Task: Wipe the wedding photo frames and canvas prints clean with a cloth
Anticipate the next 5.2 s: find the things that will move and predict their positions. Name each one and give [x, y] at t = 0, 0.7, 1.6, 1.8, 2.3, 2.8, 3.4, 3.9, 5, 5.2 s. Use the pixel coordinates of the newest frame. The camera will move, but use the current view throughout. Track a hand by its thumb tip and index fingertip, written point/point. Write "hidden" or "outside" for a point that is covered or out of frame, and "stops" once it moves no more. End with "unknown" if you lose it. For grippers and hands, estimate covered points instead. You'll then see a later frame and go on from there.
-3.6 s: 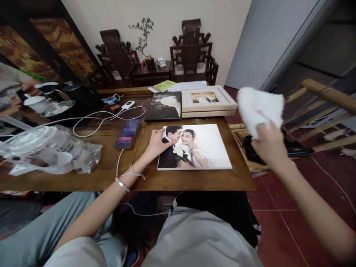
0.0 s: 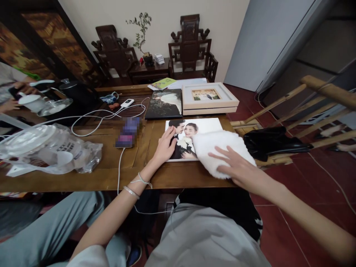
white fluffy cloth: [221, 152] [210, 122] [199, 120] [203, 139] [196, 130] [207, 146] [200, 129] [211, 143] [227, 141] [227, 149]
left hand: [175, 138]/[178, 129] [175, 137]/[178, 128] [176, 137]/[178, 128] [174, 137]/[178, 128] [174, 137]/[178, 128] [174, 137]/[178, 128] [171, 131]/[174, 123] [176, 136]/[178, 128] stops
right hand: [235, 169]/[214, 171] [220, 133]/[206, 131] [200, 132]/[189, 131] [210, 153]/[191, 152] [205, 142]/[190, 141] [214, 160]/[195, 160] [201, 143]/[185, 142] [223, 158]/[204, 157] [239, 158]/[222, 156] [241, 169]/[222, 169]

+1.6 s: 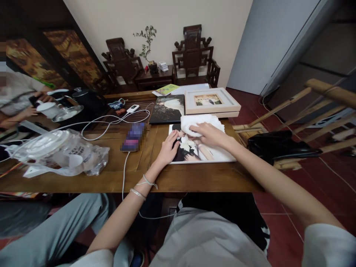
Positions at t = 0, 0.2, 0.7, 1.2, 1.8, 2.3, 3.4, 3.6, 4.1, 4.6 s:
white fluffy cloth: [201, 125] [205, 144] [199, 134] [209, 150] [203, 134] [213, 148] [229, 146] [229, 154] [218, 125] [229, 157]
left hand: [178, 142]/[181, 133] [177, 141]/[181, 133] [177, 141]/[181, 133] [177, 141]/[181, 133] [174, 136]/[177, 128] [179, 140]/[181, 132] stops
right hand: [202, 137]/[191, 135] [212, 158]/[194, 156] [207, 146]/[192, 146] [217, 164]/[198, 164] [203, 147]/[188, 146] [225, 162]/[206, 161] [242, 163]/[224, 160] [244, 174]/[224, 174] [228, 136]/[214, 134] [250, 176]/[229, 176]

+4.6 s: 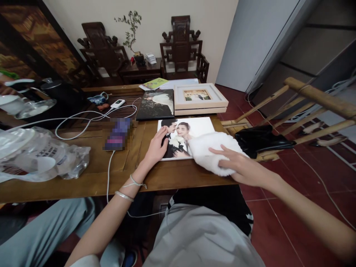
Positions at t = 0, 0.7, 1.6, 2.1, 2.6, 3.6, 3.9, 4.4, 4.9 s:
white fluffy cloth: [217, 152] [211, 143] [199, 137] [192, 128] [198, 145] [201, 153] [203, 133] [194, 149] [181, 120]
right hand: [236, 169]/[217, 170] [227, 160]/[209, 159] [208, 151]/[191, 151] [199, 141]/[184, 140] [204, 160]/[184, 161] [208, 168]/[189, 172] [201, 148]/[188, 146] [186, 165]/[179, 166] [180, 128]/[169, 128]

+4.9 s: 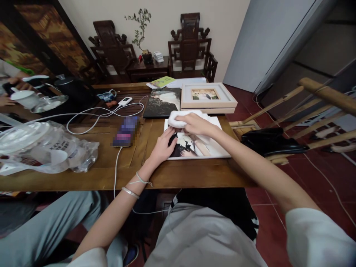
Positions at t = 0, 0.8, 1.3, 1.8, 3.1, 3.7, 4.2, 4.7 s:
white fluffy cloth: [189, 119] [227, 146] [211, 122] [223, 154] [200, 134] [207, 152] [195, 122] [208, 155]
right hand: [187, 127]/[176, 127] [243, 165]/[223, 164] [220, 133]/[206, 132] [243, 172]/[220, 172] [209, 146]/[193, 148] [217, 170]/[196, 167] [197, 130]/[185, 131] [216, 172]/[196, 174]

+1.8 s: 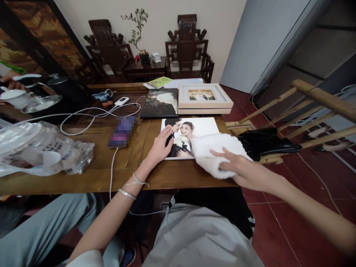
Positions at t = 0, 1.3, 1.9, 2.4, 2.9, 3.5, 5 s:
white fluffy cloth: [219, 154] [197, 134] [204, 152] [192, 122] [205, 155] [187, 128] [215, 129]
left hand: [173, 138]/[175, 129] [173, 139]/[175, 128] [169, 138]/[175, 128] [169, 138]/[175, 128] [169, 138]/[175, 128] [165, 130]/[169, 121] [173, 137]/[176, 130]
right hand: [238, 171]/[216, 172] [206, 146]/[190, 148] [214, 170]/[193, 167] [194, 130]/[182, 132] [213, 172]/[193, 173] [186, 142]/[172, 140] [226, 142]/[212, 140]

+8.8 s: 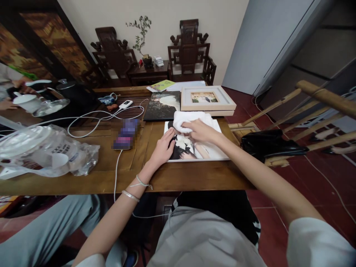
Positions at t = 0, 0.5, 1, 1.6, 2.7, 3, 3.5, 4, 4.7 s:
white fluffy cloth: [194, 122] [207, 157] [189, 133] [207, 130] [225, 154] [218, 142] [214, 127] [215, 145] [218, 146]
left hand: [174, 140]/[178, 131] [174, 140]/[178, 131] [169, 134]/[171, 123] [177, 138]/[178, 131] stops
right hand: [194, 133]/[182, 131] [226, 173]/[203, 170] [191, 148]/[177, 147] [214, 143]/[200, 141] [245, 174]/[232, 175] [237, 155]/[232, 157] [226, 140]/[219, 141] [237, 161]/[223, 161] [236, 163]/[222, 164]

